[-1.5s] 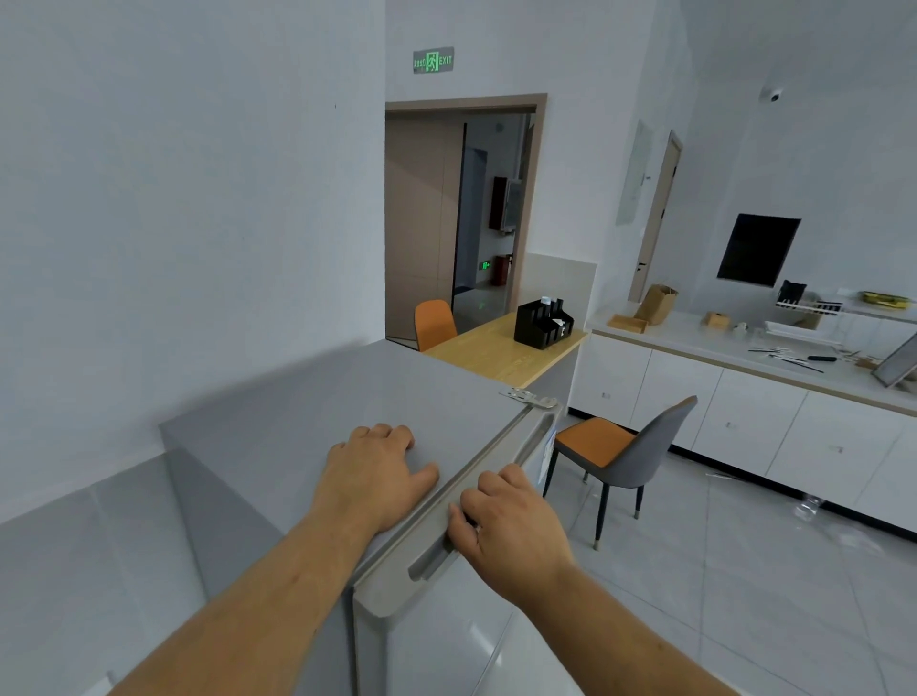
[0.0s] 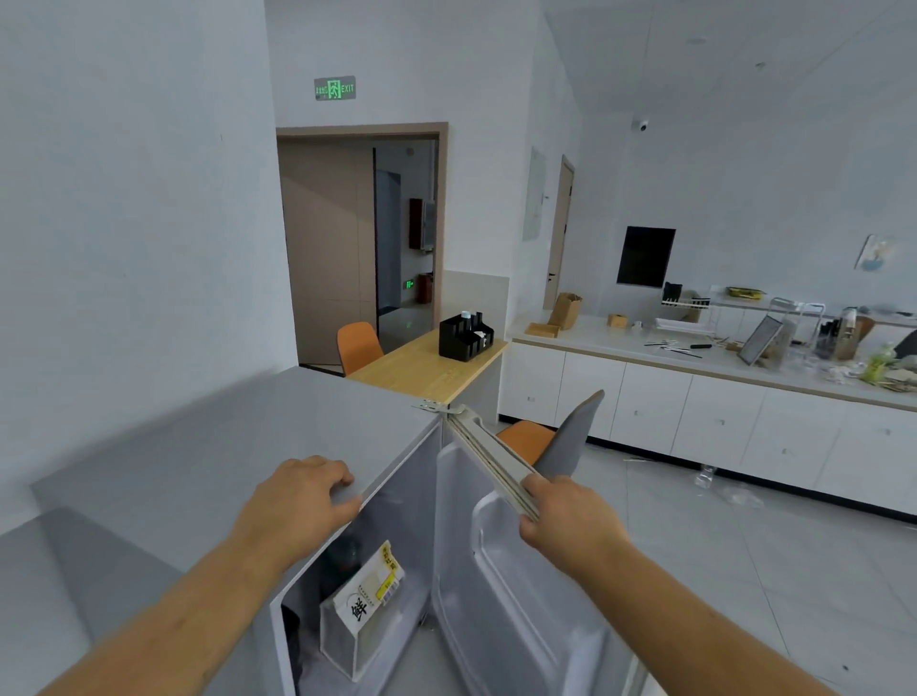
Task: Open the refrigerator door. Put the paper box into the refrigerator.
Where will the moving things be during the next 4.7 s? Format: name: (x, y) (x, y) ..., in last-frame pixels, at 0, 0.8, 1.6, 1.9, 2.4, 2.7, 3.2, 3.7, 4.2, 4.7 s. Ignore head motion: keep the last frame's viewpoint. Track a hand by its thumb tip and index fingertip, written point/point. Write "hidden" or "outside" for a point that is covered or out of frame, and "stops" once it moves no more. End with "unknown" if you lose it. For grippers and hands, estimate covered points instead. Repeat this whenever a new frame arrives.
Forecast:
mini refrigerator door: (523, 581) (568, 572) (564, 565) (562, 545) stops
white paper box with yellow label: (362, 610) (362, 610) (362, 610) (362, 610) (379, 591) (371, 590) (374, 604) (401, 607) (381, 542) (373, 534)
left hand: (358, 491)/(351, 477) (356, 498)/(353, 485) (376, 554)/(371, 505) (415, 596)/(398, 555) (404, 606)/(377, 579) (371, 594)/(337, 577) (369, 608)/(351, 601) (375, 601)/(377, 598) (402, 588)/(390, 573) (389, 586)/(380, 579)
right hand: (527, 511)/(531, 498) (580, 487)/(598, 479) (594, 505)/(588, 474) (578, 553)/(562, 528) (427, 584)/(429, 594) (371, 572)/(383, 597) (360, 579)/(367, 595) (391, 560)/(399, 573) (403, 530)/(395, 521) (395, 534)/(388, 514)

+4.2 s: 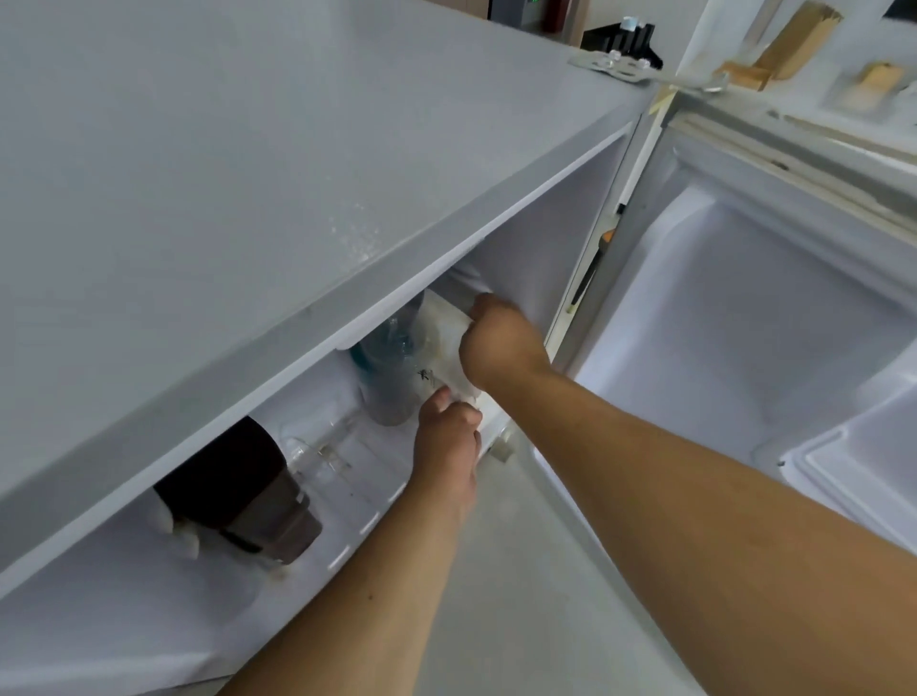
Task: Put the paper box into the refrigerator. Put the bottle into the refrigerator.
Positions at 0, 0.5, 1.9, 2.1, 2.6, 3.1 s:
clear plastic cup: hidden hidden (408, 385) (420, 431) (411, 465) (404, 476)
left hand: (472, 421)/(458, 391) (453, 416)/(442, 398) (390, 417)/(387, 394) (399, 461)/(389, 437) (397, 488)/(383, 471) (388, 489)/(353, 461)
right hand: (488, 341)/(477, 322) (474, 347)/(467, 310) (432, 389)/(443, 346) (438, 432)/(453, 392) (429, 466)/(436, 430) (424, 472)/(426, 443)

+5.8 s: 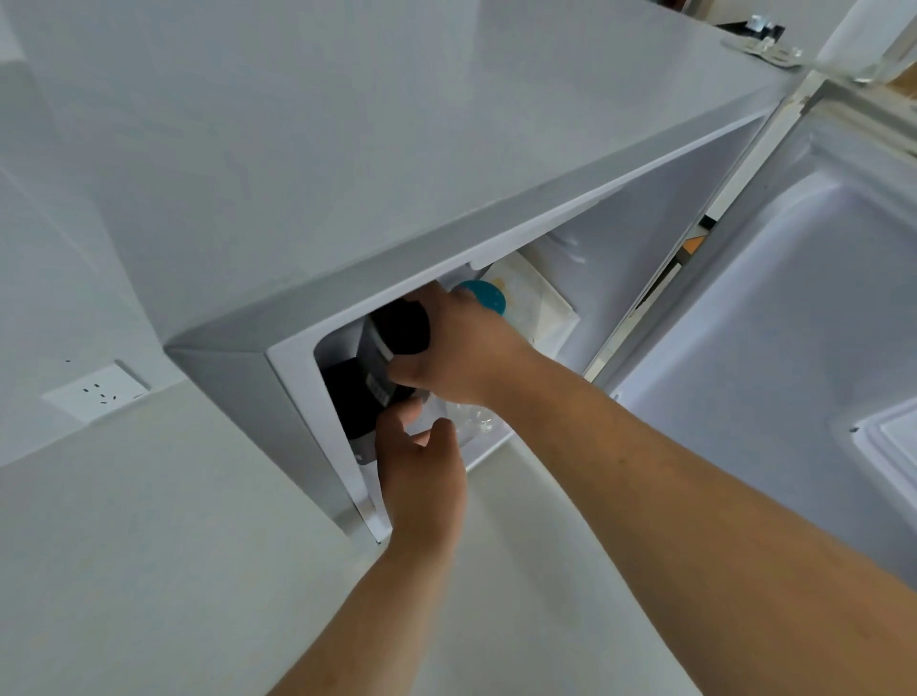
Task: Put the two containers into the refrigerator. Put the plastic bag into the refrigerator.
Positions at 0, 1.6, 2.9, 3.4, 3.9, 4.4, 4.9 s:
dark brown lidded container: (396, 349) (406, 362) (430, 363) stops
dark brown lidded container: (348, 402) (348, 402) (346, 400) (370, 390) (382, 393) stops
clear plastic cup: (473, 422) (473, 422) (473, 422) (473, 422) (490, 401) (505, 382) (574, 420)
clear plastic cup: (420, 368) (420, 368) (420, 368) (420, 368) (456, 381) (490, 393) (521, 403)
left hand: (439, 427)/(426, 396) (432, 445)/(438, 433) unknown
right hand: (392, 361)/(404, 290) (415, 404)/(404, 364) (353, 418)/(359, 353) (355, 409)/(364, 370) (451, 388)/(464, 354) (483, 393)/(505, 345) (544, 438)/(569, 391)

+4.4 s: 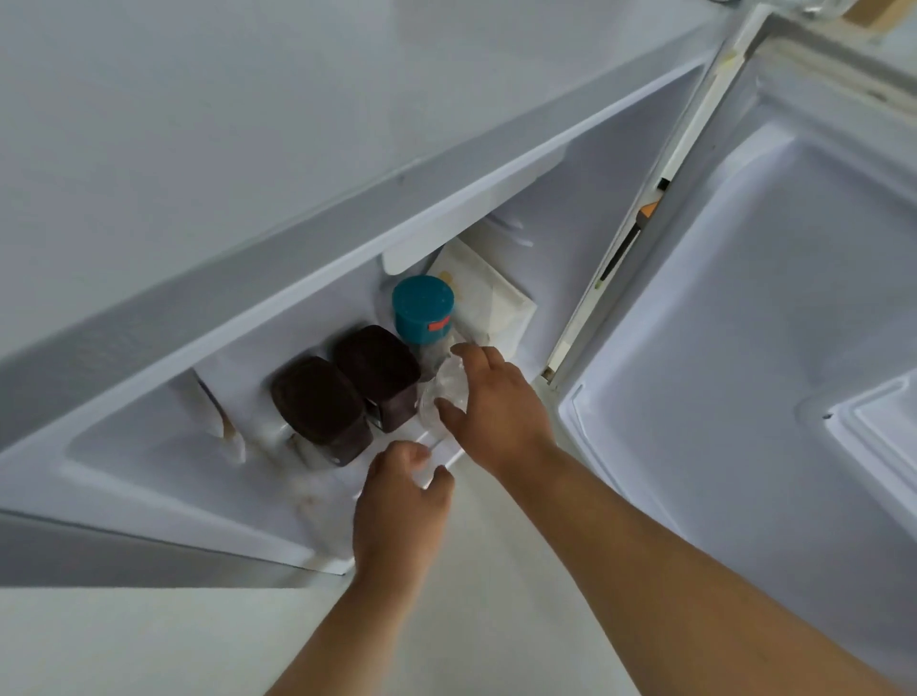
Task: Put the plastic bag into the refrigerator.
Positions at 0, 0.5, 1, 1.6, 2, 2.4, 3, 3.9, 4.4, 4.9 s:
clear plastic cup: (449, 395) (520, 428) (556, 474) (582, 489) (614, 557) outside outside (428, 676) (298, 661) (277, 640)
clear plastic cup: (464, 400) (481, 410) (481, 407) (513, 482) (605, 618) outside hidden outside outside (159, 624)
left hand: (439, 469)/(429, 452) (482, 438)/(456, 367) (482, 442)/(452, 373) (499, 496)/(472, 403) (550, 601)/(517, 462) outside/(604, 550) outside outside/(296, 614) outside/(172, 582) (191, 651)/(205, 540)
right hand: (436, 401)/(454, 345) (505, 444)/(526, 390) (543, 491)/(565, 438) (574, 513)/(600, 448) (623, 598)/(650, 508) outside/(819, 672) outside outside/(415, 646) outside/(243, 638) outside/(227, 609)

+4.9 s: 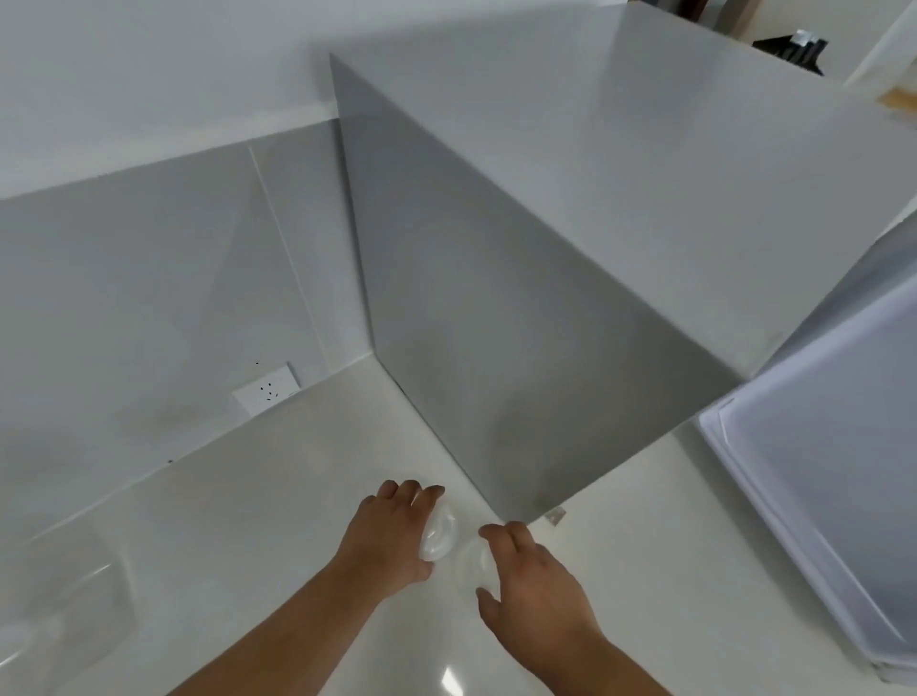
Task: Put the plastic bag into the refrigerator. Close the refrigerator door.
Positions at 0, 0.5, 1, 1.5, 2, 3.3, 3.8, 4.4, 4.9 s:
mini refrigerator door: (838, 459) (838, 459) (838, 459) (838, 459) (838, 459) (909, 445) (913, 452) (883, 451) (834, 446)
clear plastic cup: (437, 531) (437, 525) (433, 533) (468, 550) (468, 550) hidden hidden hidden hidden
left hand: (434, 561)/(436, 481) (427, 552)/(441, 481) (422, 561)/(438, 481) (489, 528)/(483, 514) (740, 559)/(714, 546) outside (904, 229)/(889, 172) outside/(890, 172) outside/(895, 171)
right hand: (477, 586)/(481, 528) (466, 585)/(470, 532) (476, 587)/(475, 532) (558, 556)/(557, 545) (801, 562)/(770, 565) outside outside outside outside

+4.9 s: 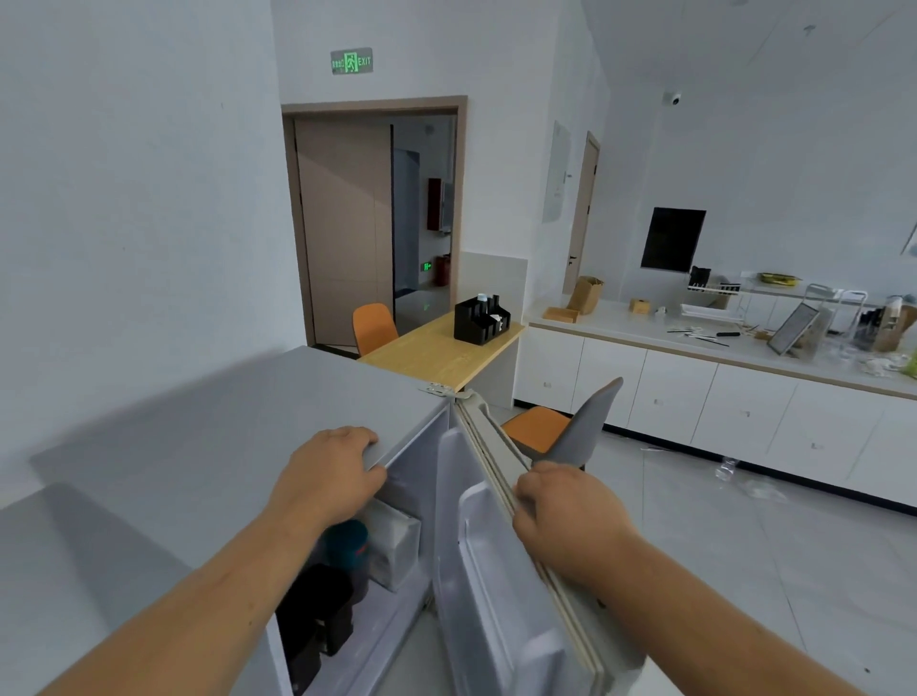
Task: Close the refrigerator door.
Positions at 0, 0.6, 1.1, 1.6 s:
mini refrigerator door: (516, 574) (443, 580) (409, 586) (398, 595)
right hand: (521, 497)/(526, 510) (419, 504)/(431, 507) (383, 505)/(402, 504) (361, 497)/(385, 496)

